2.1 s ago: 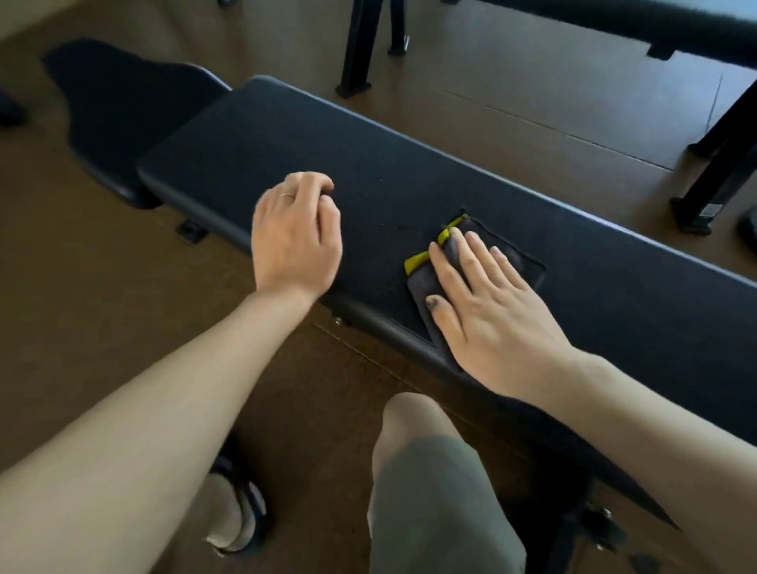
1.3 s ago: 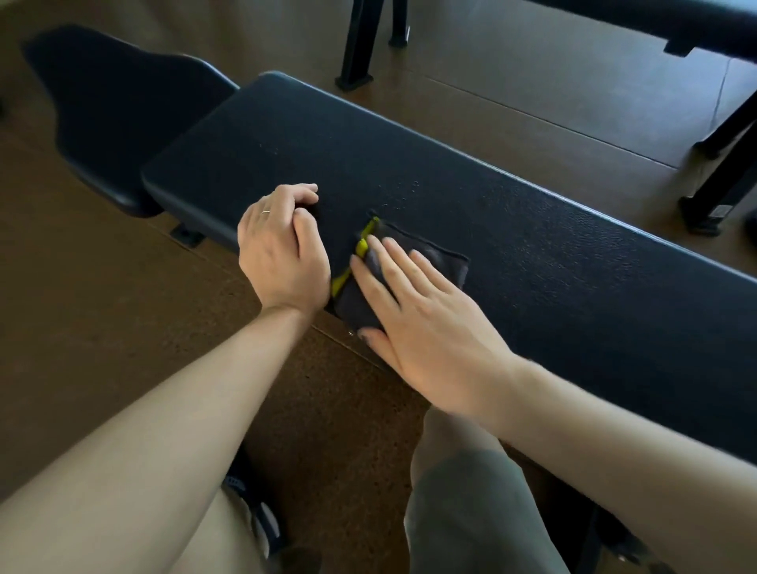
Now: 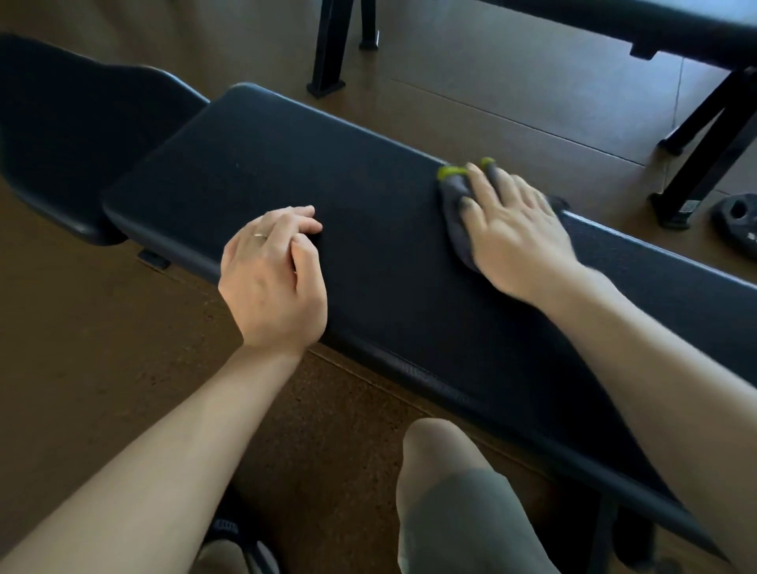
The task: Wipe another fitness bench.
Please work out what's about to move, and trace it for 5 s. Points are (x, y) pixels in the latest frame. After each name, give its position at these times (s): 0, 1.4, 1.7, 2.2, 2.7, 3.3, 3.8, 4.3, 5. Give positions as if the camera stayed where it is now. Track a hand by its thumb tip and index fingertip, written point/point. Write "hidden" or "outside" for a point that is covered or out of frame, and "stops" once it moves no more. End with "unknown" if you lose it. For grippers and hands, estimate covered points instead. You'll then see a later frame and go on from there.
dark gray and yellow cloth: (491, 213) (326, 280) (270, 255) (230, 207) (216, 219) (176, 159) (176, 153) (291, 129) (271, 167)
left hand: (287, 236)/(316, 229) (158, 159)/(160, 161) (162, 167)/(173, 160) (156, 166)/(173, 161) (147, 161)/(175, 165) (118, 184)/(150, 173) (111, 189)/(124, 181) (104, 190)/(111, 176) (111, 191)/(123, 184)
right hand: (467, 200)/(475, 167) (288, 291)/(302, 228) (239, 277)/(251, 215) (184, 208)/(215, 165) (163, 234)/(196, 182) (138, 153)/(153, 126) (132, 164)/(159, 178) (269, 118)/(298, 100) (245, 174)/(263, 137)

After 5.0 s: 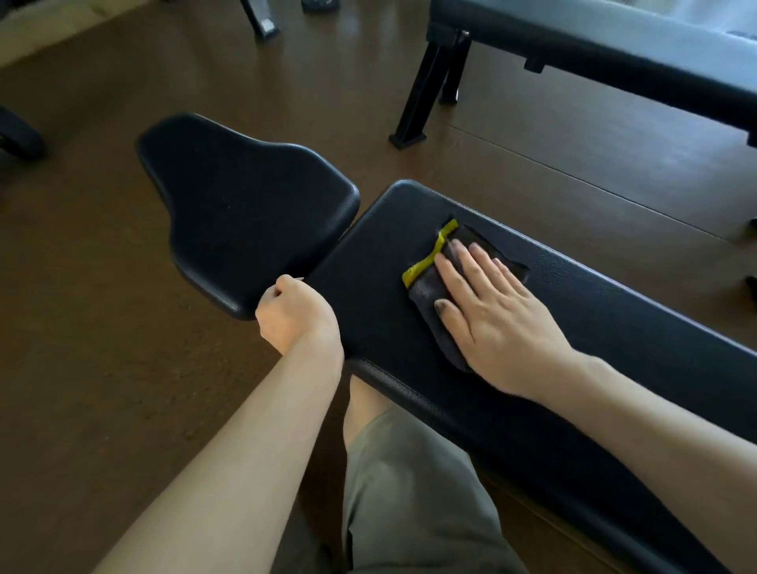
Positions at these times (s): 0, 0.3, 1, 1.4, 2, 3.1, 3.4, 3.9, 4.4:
dark gray and yellow cloth: (461, 286) (376, 249) (303, 290) (309, 276) (462, 259) (355, 270) (280, 220) (232, 165) (202, 189)
left hand: (283, 285)/(296, 278) (280, 287)/(308, 271) (221, 289)/(244, 286) (239, 260)/(240, 259) (288, 258)/(316, 257) (270, 227)/(299, 231) (155, 127)/(139, 112) (151, 111)/(173, 109) (153, 122)/(173, 111)
right hand: (445, 298)/(444, 248) (347, 253)/(362, 213) (284, 324)/(281, 302) (291, 262)/(309, 272) (442, 271)/(459, 240) (336, 282)/(339, 246) (277, 191)/(288, 218) (214, 162)/(240, 136) (182, 184)/(211, 158)

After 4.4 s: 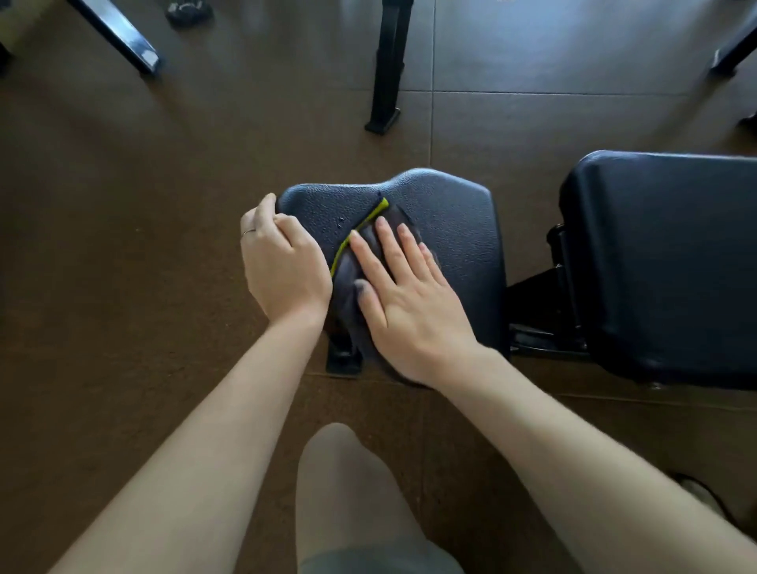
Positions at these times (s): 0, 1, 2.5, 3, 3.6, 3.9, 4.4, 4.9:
dark gray and yellow cloth: (381, 272) (382, 243) (468, 260) (481, 299) (412, 274) (399, 283) (349, 266) (324, 205)
left hand: (267, 220)/(263, 196) (279, 187)/(292, 193) (277, 187)/(291, 194) (279, 184)/(291, 195) (277, 185)/(289, 197) (276, 188)/(288, 195) (239, 185)/(289, 188) (205, 230)/(252, 226)
right hand: (363, 279)/(361, 231) (365, 252)/(368, 209) (460, 248)/(490, 226) (482, 286)/(507, 257) (397, 283)/(407, 235) (380, 288)/(388, 239) (335, 294)/(340, 237) (326, 166)/(331, 189)

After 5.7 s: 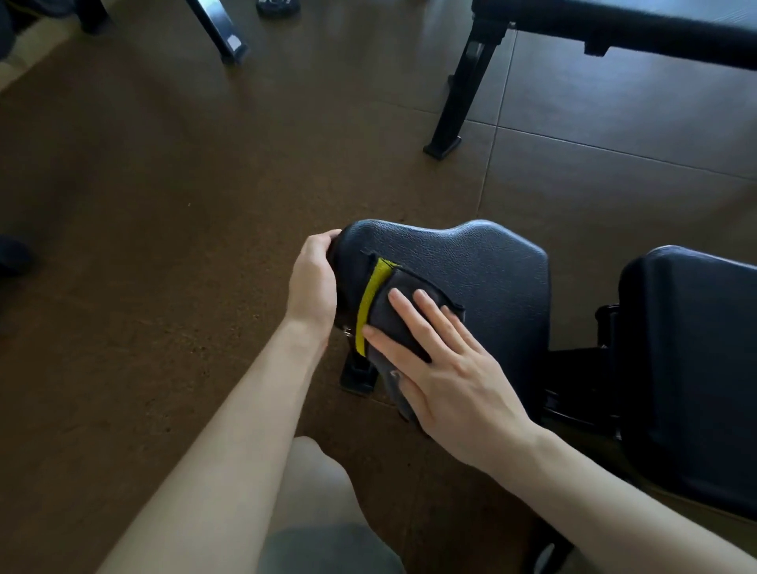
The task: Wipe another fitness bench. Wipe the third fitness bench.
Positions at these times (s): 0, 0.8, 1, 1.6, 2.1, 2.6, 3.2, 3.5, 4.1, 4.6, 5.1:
dark gray and yellow cloth: (406, 325) (477, 257) (500, 355) (496, 403) (418, 247) (323, 294) outside hidden hidden hidden outside
left hand: (329, 236)/(358, 234) (335, 232)/(354, 248) (336, 233)/(355, 260) (336, 233)/(355, 266) (331, 233)/(354, 254) (257, 305)/(280, 321) unknown
right hand: (402, 370)/(374, 325) (486, 248)/(492, 220) (505, 351)/(520, 314) (512, 399)/(545, 374) (412, 224)/(429, 205) (332, 325)/(312, 312) outside unknown

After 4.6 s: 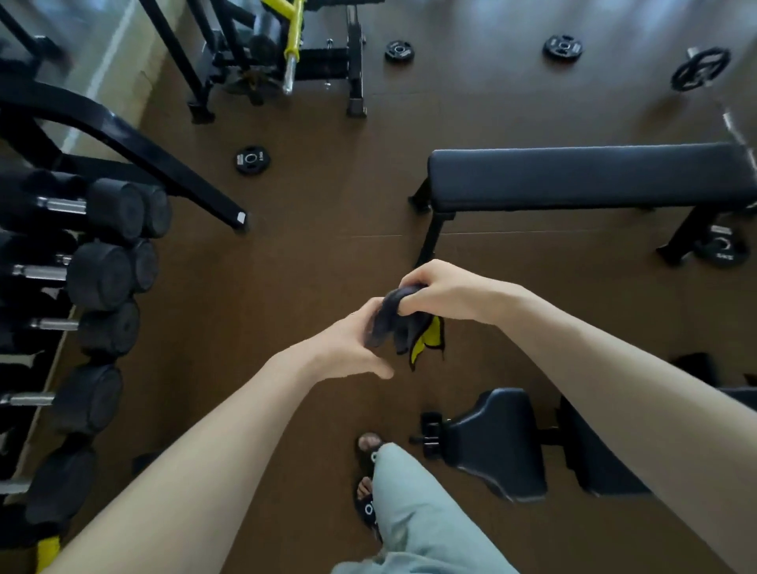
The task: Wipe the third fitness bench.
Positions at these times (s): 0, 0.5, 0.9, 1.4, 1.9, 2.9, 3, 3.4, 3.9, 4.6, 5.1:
dark gray and yellow cloth: (406, 324) (442, 160) (470, 98) (469, 94) (489, 88) (463, 170) (462, 171) (459, 169) (453, 179) (443, 166) (445, 190)
left hand: (390, 370)/(405, 308) (430, 162)/(428, 169) (451, 96)/(451, 104) (446, 86)/(452, 86) (462, 86)/(467, 86) (472, 164)/(460, 154) (469, 166)/(458, 154) (465, 159)/(458, 147) (459, 169)/(451, 157) (448, 151)/(440, 145) (445, 180)/(429, 174)
right hand: (400, 308)/(401, 314) (460, 141)/(452, 145) (500, 90)/(490, 82) (492, 102)/(490, 91) (512, 109)/(508, 96) (486, 156)/(486, 148) stops

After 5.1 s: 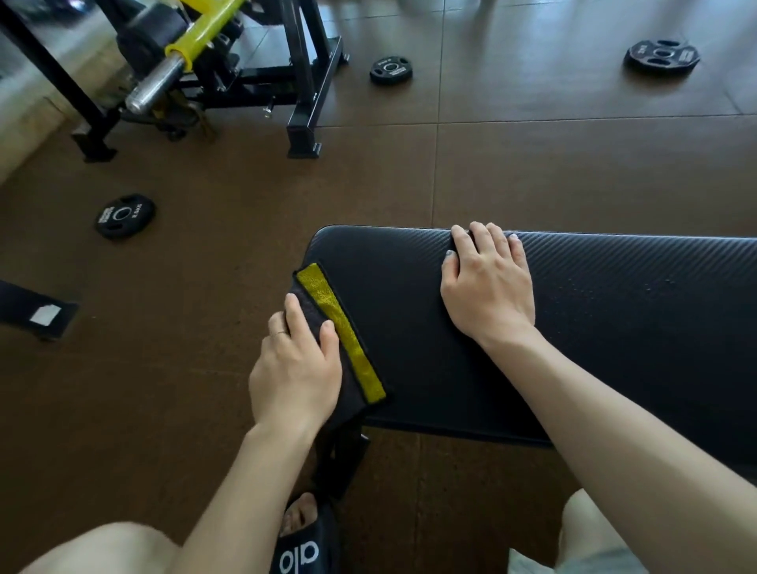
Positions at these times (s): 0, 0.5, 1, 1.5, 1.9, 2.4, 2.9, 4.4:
dark gray and yellow cloth: (329, 349) (335, 312) (365, 256) (372, 356) (339, 353) (318, 378) (419, 355) (482, 276)
left hand: (325, 321)/(287, 296) (328, 286)/(294, 271) (355, 218)/(340, 224) (391, 360)/(397, 313) (350, 332)/(336, 292) (278, 346)/(268, 338) (458, 375)/(445, 328) (512, 250)/(522, 220)
right hand: (455, 252)/(463, 226) (456, 252)/(462, 225) (455, 250)/(461, 224) (460, 251)/(462, 224) (461, 253)/(463, 226) (457, 252)/(462, 225) (521, 294)/(524, 262) (568, 284)/(564, 254)

